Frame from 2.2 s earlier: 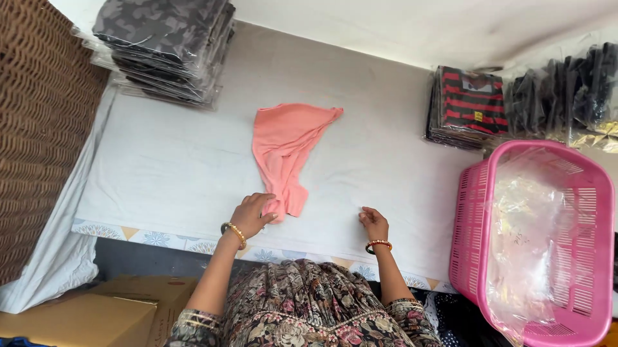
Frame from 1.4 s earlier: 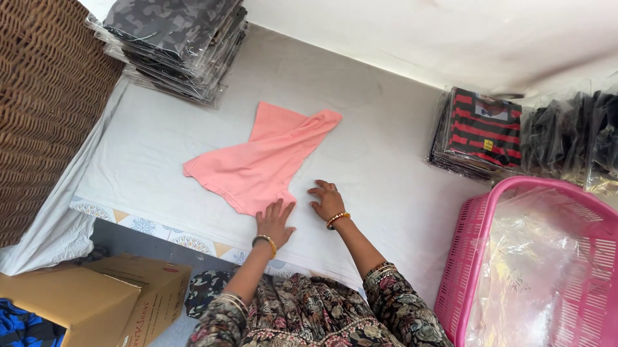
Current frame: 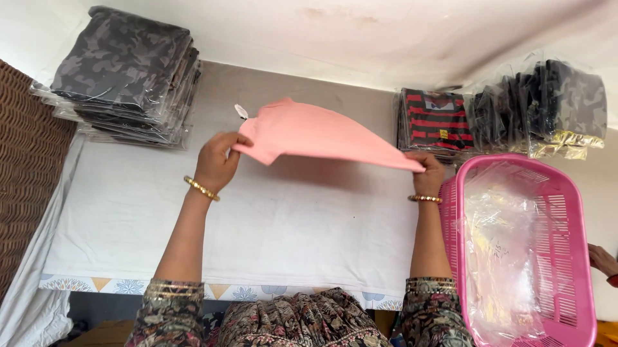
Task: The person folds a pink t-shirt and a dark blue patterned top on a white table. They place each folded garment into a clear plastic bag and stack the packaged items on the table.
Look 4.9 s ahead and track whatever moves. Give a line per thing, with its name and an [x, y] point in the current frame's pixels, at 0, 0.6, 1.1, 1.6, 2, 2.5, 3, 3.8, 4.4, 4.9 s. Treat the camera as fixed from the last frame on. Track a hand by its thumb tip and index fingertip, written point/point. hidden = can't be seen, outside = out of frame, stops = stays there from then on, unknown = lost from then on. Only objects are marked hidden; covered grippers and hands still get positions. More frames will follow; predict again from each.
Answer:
pink MOM t-shirt: [323, 135] [300, 204] [302, 208] [301, 205] [302, 197] [299, 195] [302, 205] [299, 207] [297, 211] [278, 212]
left hand: [235, 149]/[248, 145] [232, 250]/[242, 246] [243, 230]/[230, 206] [233, 231]/[227, 205] [250, 166]/[247, 153] [254, 156]/[256, 145] [235, 203]/[247, 205] [285, 208]/[282, 188] [351, 268]/[363, 246] [320, 257]/[315, 233]
right hand: [408, 160]/[407, 156] [368, 247]/[360, 242] [361, 246]/[364, 239] [364, 244]/[370, 233] [365, 183]/[367, 173] [367, 174]/[363, 173] [369, 205]/[363, 200] [353, 198]/[364, 183] [361, 197]/[367, 194] [331, 186]/[326, 185]

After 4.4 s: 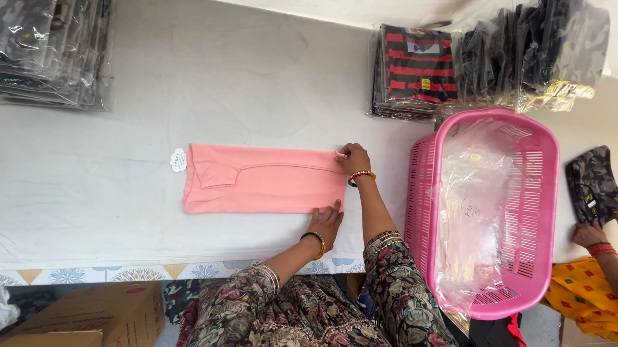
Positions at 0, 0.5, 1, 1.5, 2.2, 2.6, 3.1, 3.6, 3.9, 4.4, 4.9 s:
pink MOM t-shirt: [266, 179] [243, 185] [215, 191] [215, 192] [241, 134] [252, 175] [255, 169] stops
left hand: [329, 235]/[340, 212] [294, 233]/[286, 207] [196, 215]/[191, 215] [196, 215]/[171, 207] [198, 154]/[194, 147] [215, 220]/[227, 208] [214, 141]/[217, 143] [222, 134]/[224, 144] [219, 135]/[221, 144] [218, 137]/[220, 143] [214, 145]/[216, 154]
right hand: [337, 159]/[343, 155] [302, 150]/[296, 149] [194, 156]/[190, 153] [193, 162]/[178, 151] [282, 131]/[282, 123] [301, 204]/[289, 195] [285, 131]/[284, 133] [278, 126]/[282, 131] [281, 127]/[282, 133] [275, 125]/[280, 131] [282, 132]/[284, 143]

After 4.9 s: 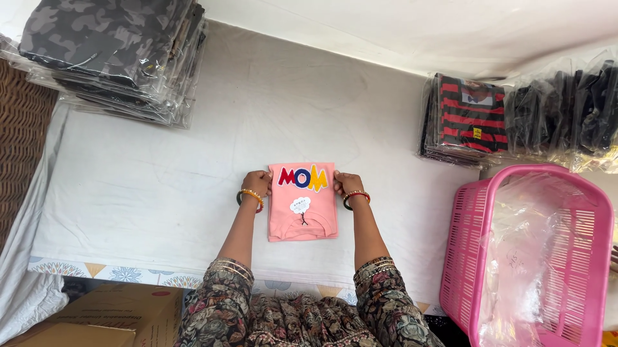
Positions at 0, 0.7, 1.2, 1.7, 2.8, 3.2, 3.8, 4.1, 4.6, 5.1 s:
clear plastic bag: hidden hidden hidden hidden hidden hidden hidden [508, 256] [470, 177] [306, 169]
left hand: [271, 173]/[271, 181] [274, 177]/[273, 185] [268, 183]/[268, 192] [274, 213]/[266, 223] [297, 197]/[289, 171] [274, 237]/[265, 213] [284, 227]/[275, 203] [285, 238]/[278, 215] [274, 225]/[271, 213] [242, 197]/[270, 189]
right hand: [334, 170]/[335, 180] [328, 182]/[330, 188] [328, 195]/[332, 201] [323, 216]/[329, 224] [306, 202]/[312, 176] [448, 237]/[472, 231] [491, 260]/[478, 255] [473, 260]/[485, 259] [478, 238]/[468, 240] [348, 196]/[344, 199]

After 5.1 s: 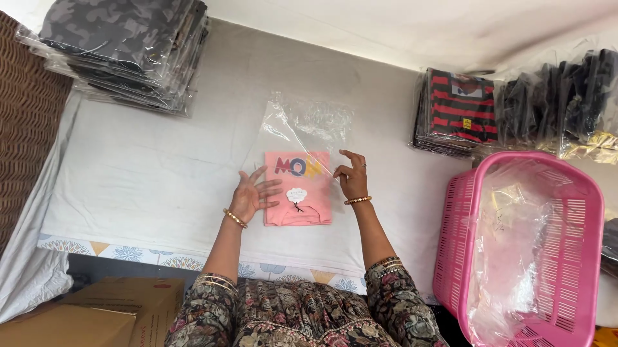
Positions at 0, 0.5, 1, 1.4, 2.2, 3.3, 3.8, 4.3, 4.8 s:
pink MOM t-shirt: [297, 188] [300, 185] [300, 188] [299, 185] [335, 204] [317, 204] [311, 194] [318, 179] [319, 186]
clear plastic bag: [299, 145] [297, 141] [297, 141] [297, 141] [297, 143] [288, 147] [307, 170] [314, 176] [313, 178]
left hand: [238, 169]/[265, 166] [280, 202]/[265, 187] [290, 211]/[275, 194] [305, 209]/[291, 192] [268, 198]/[275, 184] [292, 193]/[316, 171] [320, 220]/[344, 203] [322, 229]/[346, 218] [319, 233]/[338, 220]
right hand: [341, 173]/[336, 175] [328, 199]/[340, 187] [318, 203]/[328, 182] [307, 210]/[309, 189] [353, 225]/[347, 212] [330, 235]/[326, 216] [331, 223]/[329, 213] [327, 203]/[329, 192] [319, 232]/[318, 210]

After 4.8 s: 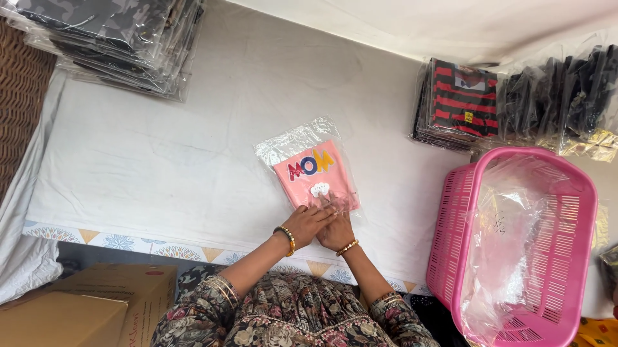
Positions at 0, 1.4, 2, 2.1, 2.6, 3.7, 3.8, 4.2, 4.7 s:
pink MOM t-shirt: [316, 180] [302, 165] [297, 166] [297, 167] [295, 164] [293, 182] stops
clear plastic bag: [310, 172] [313, 178] [309, 180] [309, 177] [299, 164] [298, 182] stops
left hand: [315, 228]/[334, 215] [310, 226]/[315, 218] [290, 214]/[288, 219] [290, 214]/[287, 219] [266, 196]/[261, 205] [291, 191]/[287, 169] [291, 190]/[286, 168] [291, 191]/[286, 168] [289, 172]/[282, 149]
right hand: [315, 227]/[314, 205] [348, 227]/[343, 216] [350, 183]/[356, 186] [349, 184]/[354, 189] [344, 177]/[353, 184] [295, 192]/[295, 171] [295, 192]/[295, 170] [295, 194]/[295, 171] [293, 174]/[296, 152]

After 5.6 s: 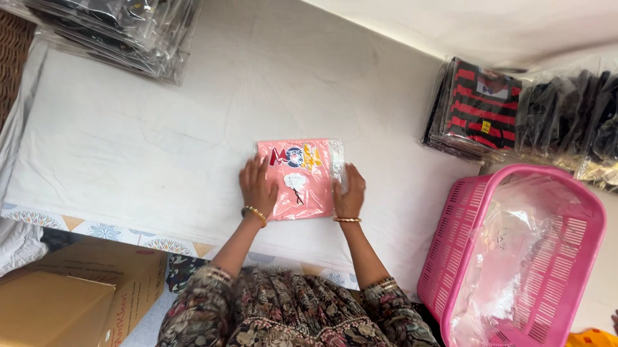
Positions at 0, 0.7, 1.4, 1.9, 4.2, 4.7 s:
pink MOM t-shirt: [295, 179] [302, 190] [548, 109] [518, 102] [521, 141] [521, 141]
clear plastic bag: [300, 179] [307, 190] [558, 111] [522, 104] [524, 142] [524, 142]
left hand: [276, 185]/[265, 160] [272, 203]/[267, 203] [463, 121]/[462, 110] [463, 122]/[454, 101] unknown
right hand: [333, 182]/[345, 167] [333, 207]/[337, 207] [547, 162]/[574, 163] [457, 211]/[482, 205] [324, 244]/[332, 222] [325, 242]/[329, 224]

